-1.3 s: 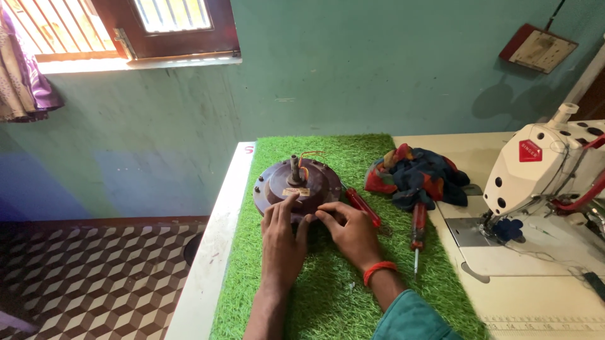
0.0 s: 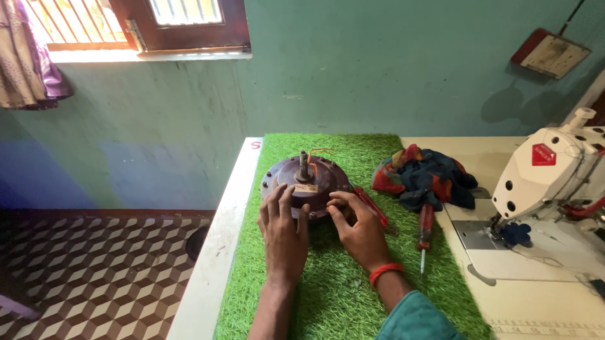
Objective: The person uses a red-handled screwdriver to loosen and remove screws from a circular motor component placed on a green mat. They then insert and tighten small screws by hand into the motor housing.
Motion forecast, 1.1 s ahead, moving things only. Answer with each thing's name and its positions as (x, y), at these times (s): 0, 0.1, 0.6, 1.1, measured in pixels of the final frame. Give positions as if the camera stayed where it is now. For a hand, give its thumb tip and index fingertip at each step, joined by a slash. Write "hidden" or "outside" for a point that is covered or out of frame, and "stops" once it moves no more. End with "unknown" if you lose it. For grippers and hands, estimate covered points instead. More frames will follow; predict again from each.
left hand: (306, 207)/(290, 186) (306, 207)/(290, 187) (314, 214)/(299, 191) (313, 215)/(307, 195)

